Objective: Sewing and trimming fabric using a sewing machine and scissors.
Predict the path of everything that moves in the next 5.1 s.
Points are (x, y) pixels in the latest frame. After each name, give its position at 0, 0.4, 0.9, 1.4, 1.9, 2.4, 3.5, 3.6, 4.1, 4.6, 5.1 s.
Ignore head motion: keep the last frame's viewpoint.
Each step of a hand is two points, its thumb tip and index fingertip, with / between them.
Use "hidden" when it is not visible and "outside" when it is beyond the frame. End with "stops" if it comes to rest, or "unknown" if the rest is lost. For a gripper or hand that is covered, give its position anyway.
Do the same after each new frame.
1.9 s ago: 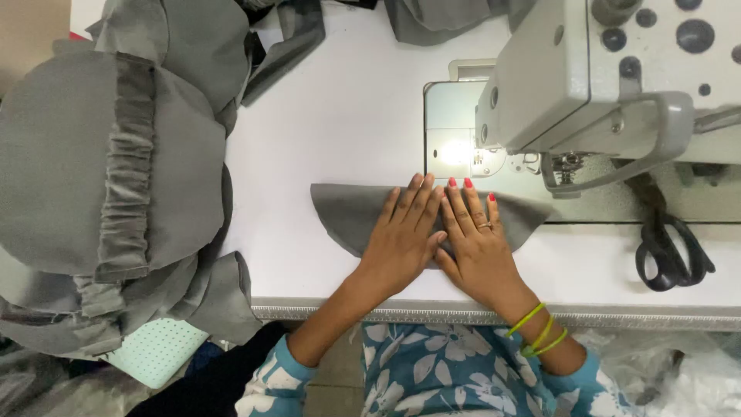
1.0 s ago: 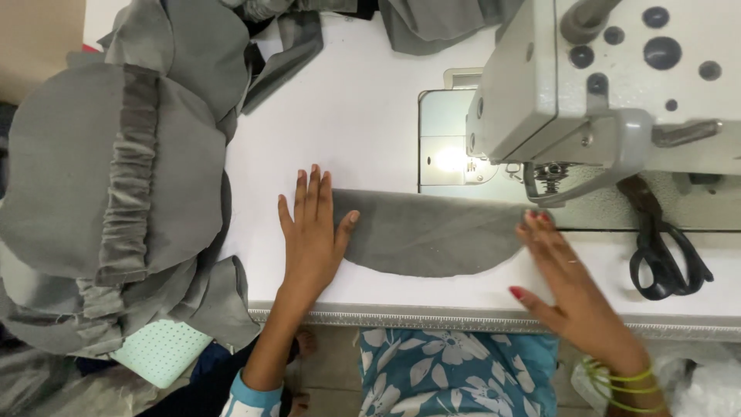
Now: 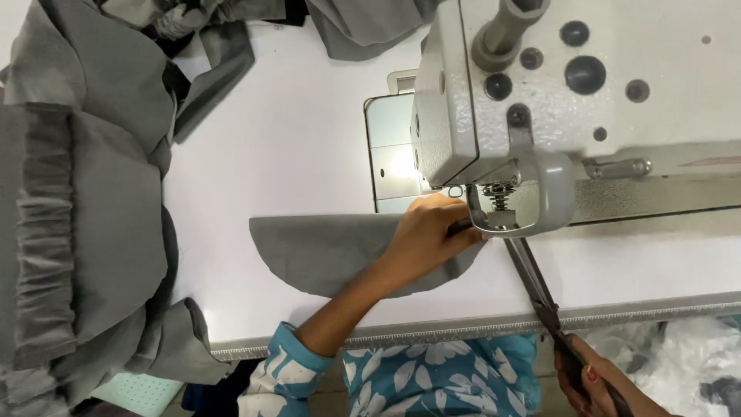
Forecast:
black-handled tailor scissors: (551, 319) (553, 319) (547, 316) (548, 317) (547, 318) (581, 261) (571, 250) (571, 250) (571, 250) (571, 250) (557, 243)
gray oval fabric piece: (361, 251) (359, 254) (363, 252) (362, 251) (364, 251) (375, 259) (400, 270) (401, 268) (410, 267) (405, 262) (399, 267)
left hand: (481, 235)/(468, 229) (477, 219)/(483, 212) (477, 226)/(477, 222) (473, 232)/(480, 221) (476, 237)/(482, 227) (268, 224)/(261, 213) (378, 316)/(379, 281) (383, 315)/(384, 283) (393, 303)/(398, 282) (401, 297)/(405, 284) (391, 276)/(388, 268)
right hand: (589, 361)/(550, 353) (584, 356)/(557, 362) (559, 370)/(558, 360) (559, 376)/(551, 337) (549, 374)/(554, 348) (595, 316)/(607, 304) (377, 330)/(384, 301) (393, 315)/(396, 299) (409, 311)/(410, 289) (407, 298)/(405, 281) (585, 266)/(586, 235)

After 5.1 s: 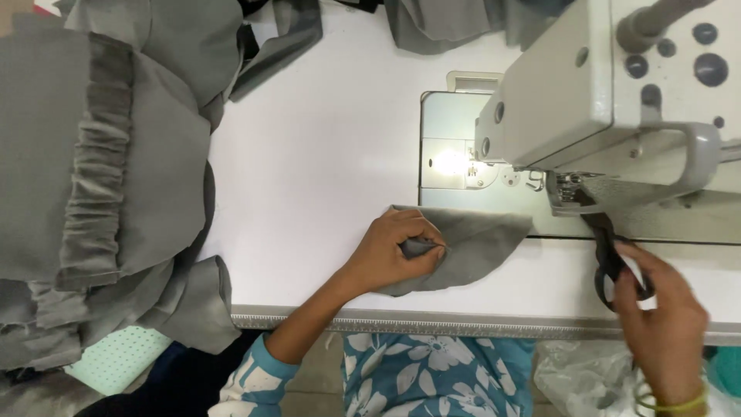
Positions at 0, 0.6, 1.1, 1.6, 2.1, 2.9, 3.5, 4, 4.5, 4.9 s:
black-handled tailor scissors: (607, 243) (607, 248) (573, 320) (511, 322) (540, 317) (618, 246) stops
gray oval fabric piece: (457, 246) (452, 246) (454, 253) (464, 244) (443, 247) (264, 99) stops
gray oval fabric piece: hidden hidden hidden hidden hidden outside (418, 232) (428, 265) (442, 264) (437, 263)
left hand: (440, 256)/(437, 250) (437, 251)/(437, 247) (438, 245)/(439, 237) (430, 252)/(435, 241) (425, 229)/(417, 196) (448, 72)/(448, 31) (439, 329)/(455, 309) (351, 210)/(383, 176) (342, 227)/(355, 215) (363, 286)/(374, 277)
right hand: (623, 272)/(626, 243) (615, 291)/(627, 265) (599, 369)/(589, 367) (509, 373)/(525, 346) (533, 369)/(553, 359) (605, 277)/(637, 267) (519, 339)/(547, 293) (515, 250)/(513, 228) (543, 221)/(549, 211) (526, 274)/(519, 256)

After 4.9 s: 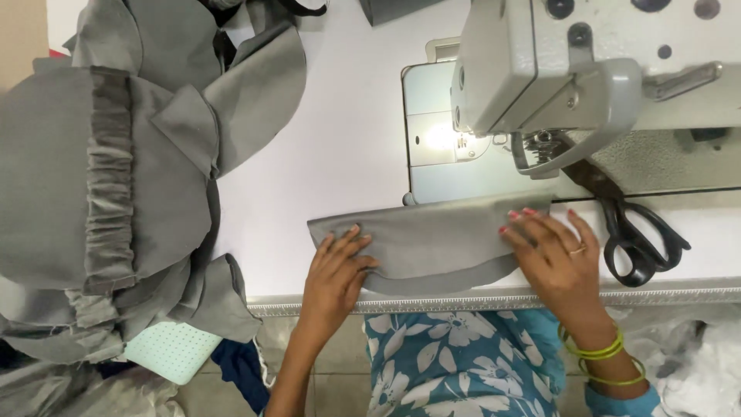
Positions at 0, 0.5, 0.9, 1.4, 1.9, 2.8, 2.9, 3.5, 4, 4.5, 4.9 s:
left hand: (363, 273)/(371, 262) (356, 286)/(363, 284) (353, 293)/(366, 284) (451, 270)/(441, 224) (341, 221)/(332, 214) (325, 223)/(320, 208) (322, 219)/(315, 210) (326, 206)/(309, 202) (466, 263)/(462, 221) (430, 247)/(421, 213) (450, 256)/(442, 218)
right hand: (523, 245)/(513, 227) (515, 278)/(498, 261) (517, 276)/(504, 260) (498, 288)/(501, 261) (491, 288)/(490, 270) (469, 289)/(472, 277) (469, 286)/(473, 277) (465, 295)/(468, 285) (468, 307)/(465, 298) (466, 295)/(468, 284) (445, 271)/(465, 212)

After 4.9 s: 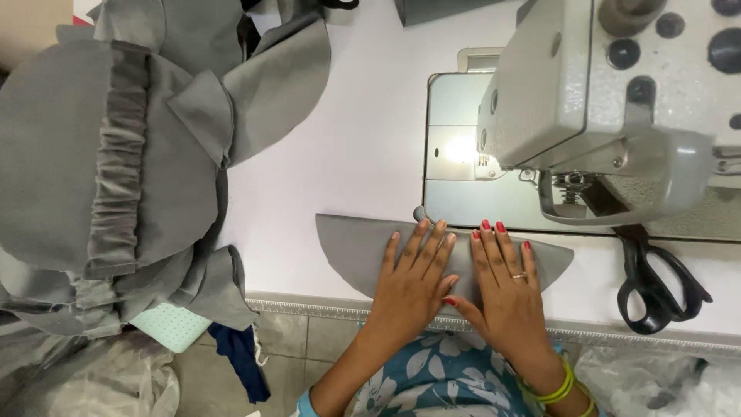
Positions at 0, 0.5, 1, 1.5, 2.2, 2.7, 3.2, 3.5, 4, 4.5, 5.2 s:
black-handled tailor scissors: (637, 249) (637, 249) (637, 249) (637, 249) (625, 261) (534, 343) (532, 342) (531, 346) (527, 344) (577, 323) (633, 224)
gray oval fabric piece: (446, 266) (438, 267) (431, 269) (370, 258) (355, 259) (358, 258) (355, 254) (354, 253) (355, 252) (367, 258) (360, 256)
left hand: (455, 278)/(451, 238) (393, 300)/(375, 253) (315, 217)/(313, 211) (324, 211)/(320, 196) (479, 258)/(474, 253) (479, 262)/(478, 220) (474, 265)/(473, 214) (474, 266)/(475, 216) (473, 264)/(473, 216) (429, 246)/(425, 204) (251, 202)/(242, 199)
right hand: (448, 294)/(477, 235) (479, 309)/(521, 248) (477, 310)/(522, 251) (434, 326)/(463, 262) (624, 314)/(651, 290) (550, 391)/(557, 368) (532, 393)/(555, 375) (526, 394)/(546, 369) (520, 391)/(542, 370) (582, 376)/(593, 378) (640, 270)/(662, 239)

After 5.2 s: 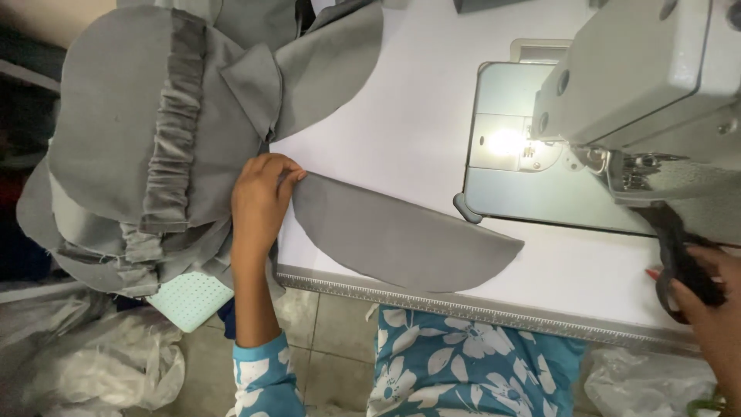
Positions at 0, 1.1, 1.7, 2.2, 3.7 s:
black-handled tailor scissors: (671, 237) (687, 243) (659, 258) (560, 321) (647, 317)
gray oval fabric piece: (399, 237) (458, 242) (451, 248) (457, 253) (390, 72)
left hand: (301, 173)/(293, 170) (492, 270)/(488, 259) (494, 257)/(487, 249) (483, 250)/(483, 242) (238, 6)/outside
right hand: (674, 284)/(700, 255) (588, 307)/(588, 278) (667, 307)/(682, 287) (577, 382)/(577, 351) (646, 379)/(660, 361)

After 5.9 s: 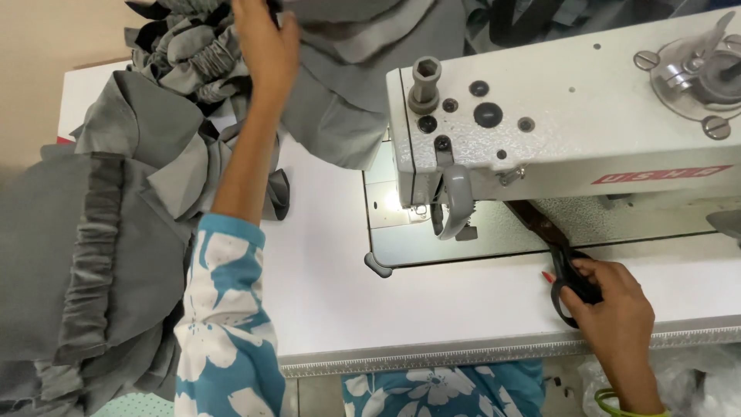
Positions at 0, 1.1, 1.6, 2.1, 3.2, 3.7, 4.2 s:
black-handled tailor scissors: (560, 250) (557, 248) (559, 253) (553, 264) stops
gray oval fabric piece: (342, 17) hidden (250, 203) (377, 286) (402, 323) (379, 313) (376, 309)
stack of gray fabric cutouts: (342, 93) (329, 119) stops
right hand: (564, 288)/(579, 262) (562, 284)/(578, 260) (560, 287)/(576, 263) (497, 351)/(510, 319) (481, 387)/(483, 361) (460, 265)/(461, 254) (464, 303)/(460, 283)

